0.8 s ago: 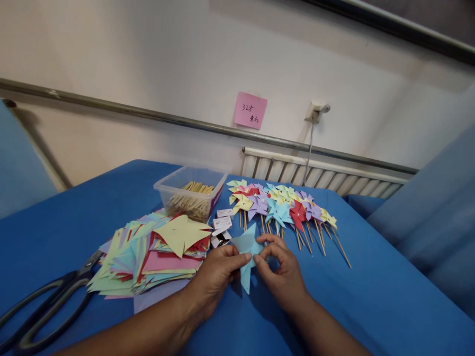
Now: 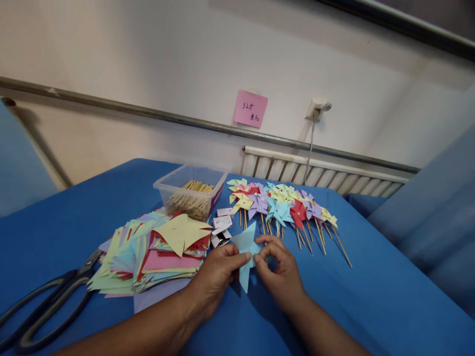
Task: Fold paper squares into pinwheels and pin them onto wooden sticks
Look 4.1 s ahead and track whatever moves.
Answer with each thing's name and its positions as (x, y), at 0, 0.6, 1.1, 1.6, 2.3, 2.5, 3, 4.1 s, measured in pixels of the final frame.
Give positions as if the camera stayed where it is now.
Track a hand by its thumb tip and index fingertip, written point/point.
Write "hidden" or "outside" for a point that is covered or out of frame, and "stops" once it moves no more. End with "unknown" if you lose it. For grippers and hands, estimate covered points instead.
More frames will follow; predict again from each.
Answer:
light blue paper pinwheel: (248, 250) (249, 250) (258, 273) (262, 250) (249, 247) (246, 246) (248, 252) (247, 254)
left hand: (254, 254)/(250, 261) (250, 253)/(251, 253) (261, 273)/(258, 261) (254, 251)/(251, 246) (246, 244)/(252, 238) (243, 243)/(248, 235) (250, 250)/(254, 250) (252, 253)/(251, 256)
right hand: (258, 258)/(261, 266) (266, 247)/(263, 247) (259, 264)/(259, 245) (264, 247)/(270, 239) (265, 250)/(270, 230) (257, 266)/(255, 245) (263, 266)/(248, 256) (259, 259)/(260, 263)

